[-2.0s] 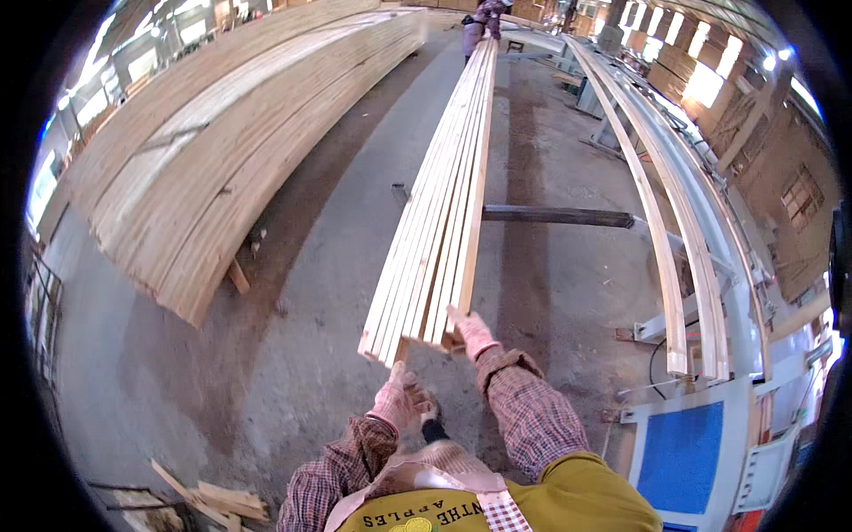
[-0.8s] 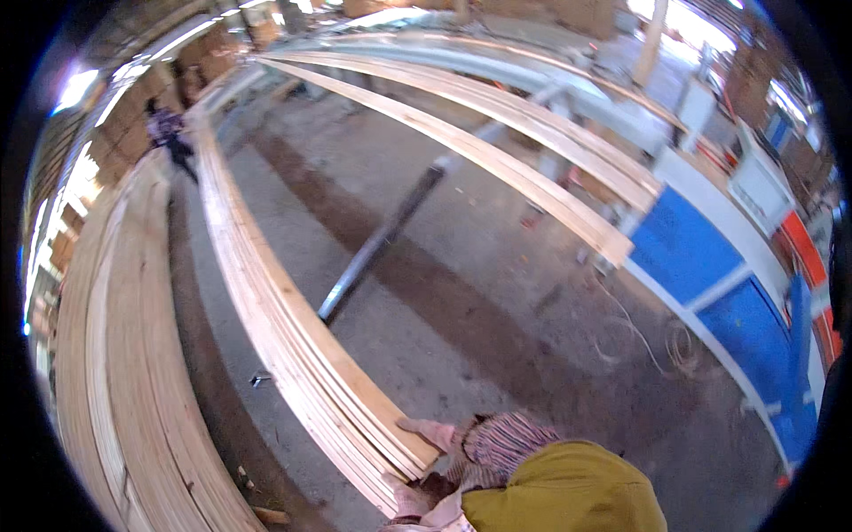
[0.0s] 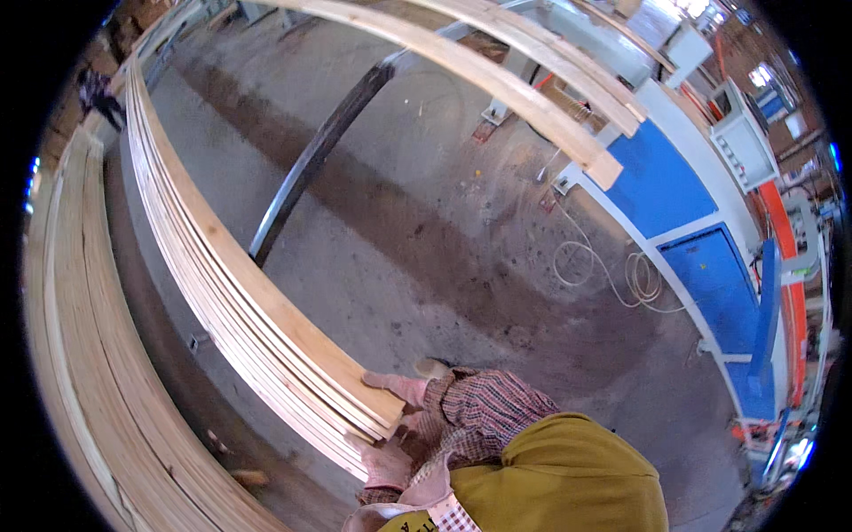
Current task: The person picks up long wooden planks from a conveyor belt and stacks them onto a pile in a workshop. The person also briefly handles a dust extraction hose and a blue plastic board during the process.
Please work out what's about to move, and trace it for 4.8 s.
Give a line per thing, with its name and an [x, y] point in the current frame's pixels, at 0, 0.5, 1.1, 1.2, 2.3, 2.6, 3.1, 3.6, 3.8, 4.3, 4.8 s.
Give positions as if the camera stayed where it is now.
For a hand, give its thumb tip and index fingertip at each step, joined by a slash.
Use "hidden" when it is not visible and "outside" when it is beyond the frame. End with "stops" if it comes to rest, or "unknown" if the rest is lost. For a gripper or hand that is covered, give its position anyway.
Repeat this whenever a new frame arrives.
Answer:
bundle of long wooden planks: [229, 295] [253, 307] [253, 286] [253, 290] [244, 308] [211, 265] [155, 321] [134, 485] [141, 518] hidden hidden
bundle of long wooden planks: [208, 317] [109, 457] stops
left hand: [347, 436]/[388, 416] [354, 434]/[397, 408] [356, 426]/[337, 418] [371, 416]/[346, 406] [405, 413]/[368, 418] [383, 397]/[378, 392] [316, 458]/[319, 422] outside outside unknown
right hand: [362, 379]/[357, 401] [357, 382]/[355, 400] [377, 361]/[363, 385] [375, 363]/[361, 388] [379, 399]/[377, 400] [379, 355]/[373, 364] [289, 452]/[295, 449] outside outside unknown

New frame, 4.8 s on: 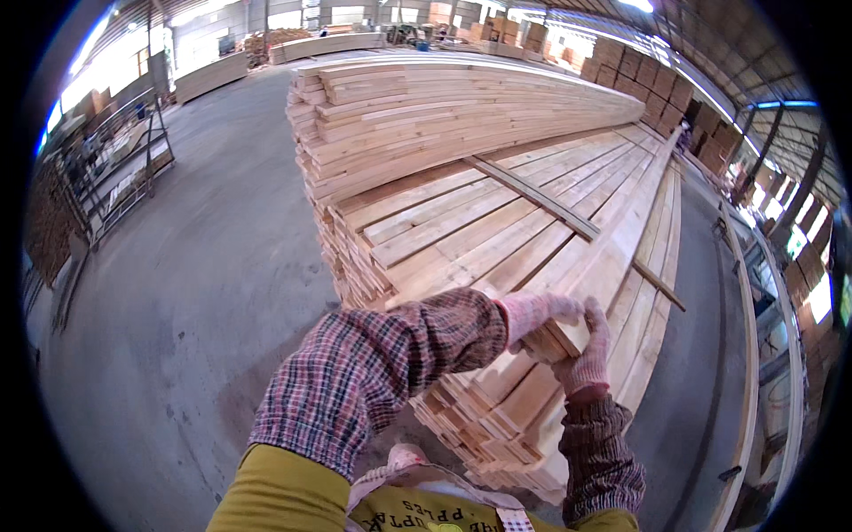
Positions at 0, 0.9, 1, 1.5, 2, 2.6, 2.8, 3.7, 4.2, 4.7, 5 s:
bundle of long wooden planks: [619, 239] [440, 143] [444, 146] [433, 150] [432, 146] [475, 152] stops
bundle of long wooden planks: [750, 366] [750, 366] [750, 366] [750, 366] [750, 366] [750, 366] [750, 366] [750, 366] [750, 366] [750, 366] [748, 467]
left hand: [579, 311]/[563, 328] [273, 177]/[286, 199] [268, 200]/[277, 216] [288, 240]/[299, 255] [301, 260]/[313, 274] [352, 333]/[354, 348] [386, 407]/[383, 415] outside outside outside outside
right hand: [596, 303]/[575, 299] [350, 176]/[368, 201] [354, 185]/[372, 206] [361, 175]/[366, 206] [363, 170]/[359, 194] [353, 245]/[351, 243] [403, 393]/[396, 380] outside outside outside outside

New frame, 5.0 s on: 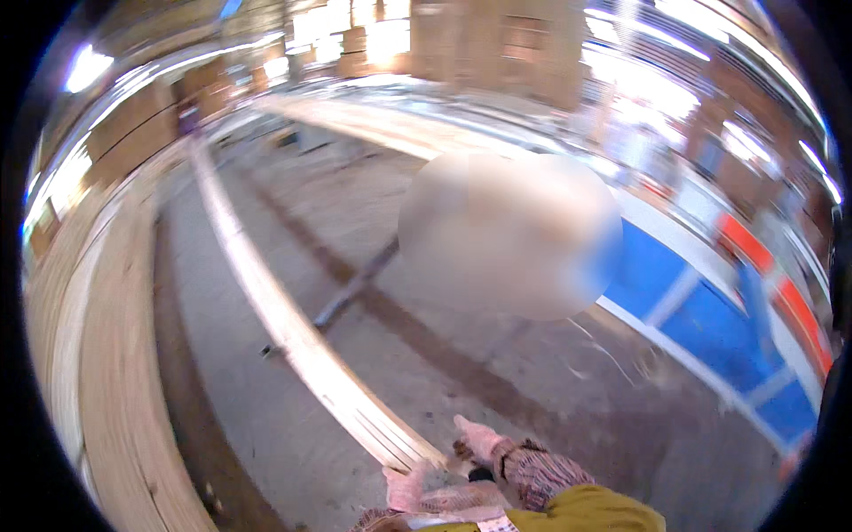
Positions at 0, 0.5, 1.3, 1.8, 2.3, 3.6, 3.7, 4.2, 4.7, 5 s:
bundle of long wooden planks: [286, 326] [314, 310] [222, 350] [108, 469] hidden hidden hidden hidden hidden hidden
left hand: [426, 460]/[397, 462] [440, 450]/[413, 474] [389, 467]/[392, 448] [195, 530]/[218, 518] unknown
right hand: [456, 420]/[455, 440] [416, 438]/[404, 459] [371, 417]/[363, 428] [187, 478]/[199, 470] unknown

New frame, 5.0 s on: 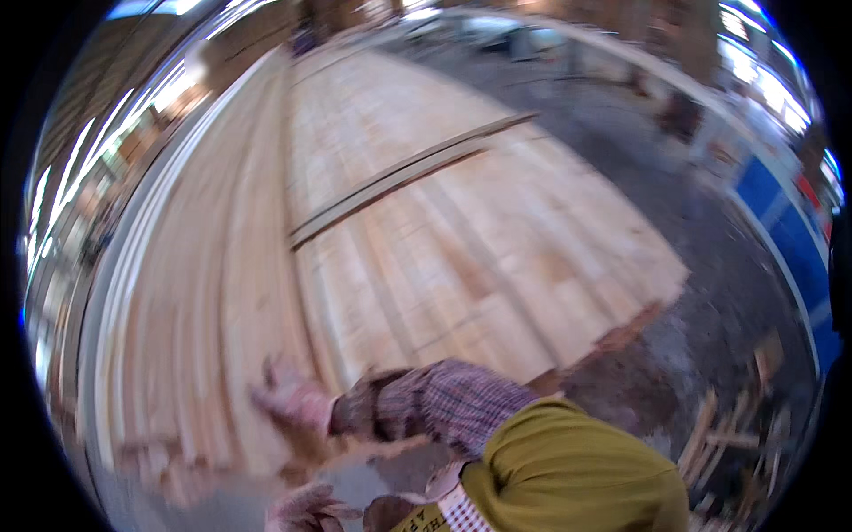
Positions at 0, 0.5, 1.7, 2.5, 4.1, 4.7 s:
bundle of long wooden planks: [260, 266] [547, 177] hidden hidden hidden hidden
green air blow gun with hose: hidden hidden hidden [820, 195] [815, 205] [816, 214]
left hand: [301, 497]/[322, 480] [604, 334]/[600, 341] [782, 244]/[780, 255] [786, 225]/[782, 223] [803, 233]/[803, 227] [803, 233]/[805, 223]
right hand: [256, 388]/[272, 360] [672, 296]/[662, 298] [834, 298]/[826, 308] [823, 274]/[819, 279] [810, 204]/[811, 206] [816, 209]/[814, 210]

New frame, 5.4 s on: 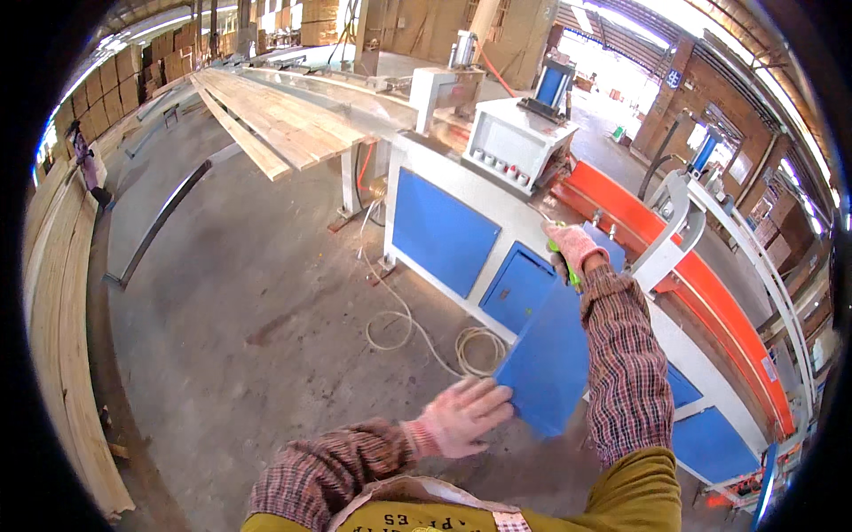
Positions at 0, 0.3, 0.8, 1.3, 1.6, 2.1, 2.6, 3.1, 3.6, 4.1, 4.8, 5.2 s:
green air blow gun with hose: [559, 255] [554, 221] [334, 482] [394, 374] [311, 334] [353, 237] [428, 168] [397, 131] [323, 109] [328, 118] [337, 135] [431, 179]
left hand: [482, 441]/[502, 405] [349, 479]/[346, 458] [307, 501]/[307, 498] [262, 473]/[262, 471] [275, 476]/[277, 474] [258, 405]/[258, 410] [239, 330]/[241, 334] [235, 355]/[234, 355] [218, 344]/[217, 346] [221, 292]/[221, 295] [219, 276]/[220, 278] [216, 300]/[218, 300]
right hand: [546, 223]/[552, 249] [529, 211]/[540, 237] [402, 492]/[429, 492] [414, 379]/[433, 388] [330, 358]/[348, 358] [359, 253]/[376, 262] [431, 176]/[447, 193] [385, 130]/[403, 141] [307, 106]/[322, 108] [265, 99]/[274, 99] [333, 143]/[350, 153] [463, 201]/[476, 227]

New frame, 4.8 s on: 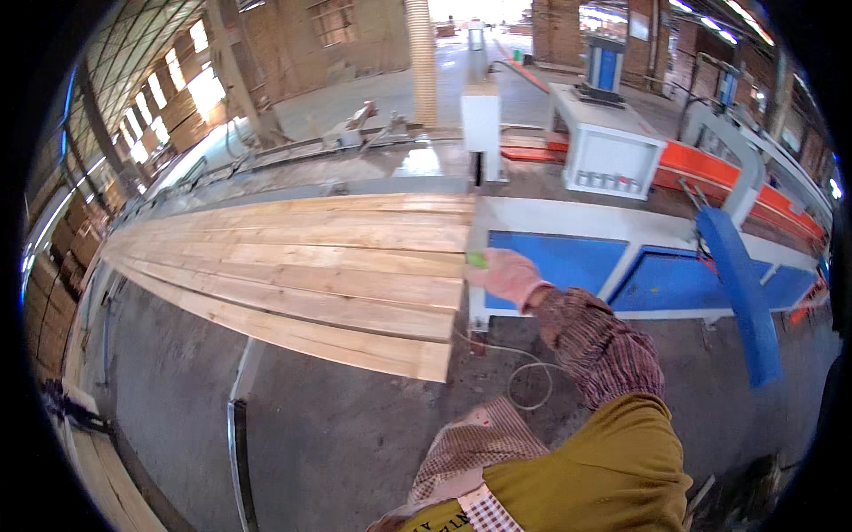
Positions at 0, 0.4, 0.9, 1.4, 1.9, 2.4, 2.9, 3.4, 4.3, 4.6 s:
green air blow gun with hose: [477, 261] [691, 269] [625, 507] [759, 414] [796, 334] [828, 351] [789, 235] hidden hidden [760, 186]
left hand: [394, 506]/[392, 504] [409, 523]/[405, 519] outside [553, 524]/[550, 517] [742, 370]/[721, 357] [746, 363]/[730, 350] [741, 367]/[725, 362] [742, 364]/[723, 365] [744, 383]/[729, 380] [750, 375]/[734, 371]
right hand: [462, 273]/[484, 269] [675, 266]/[680, 279] [636, 504]/[640, 499] [753, 408]/[747, 417] [792, 337]/[791, 341] [823, 348]/[820, 356] [783, 235]/[780, 228] [732, 177]/[734, 168] [748, 190]/[756, 173] [743, 206]/[747, 188]

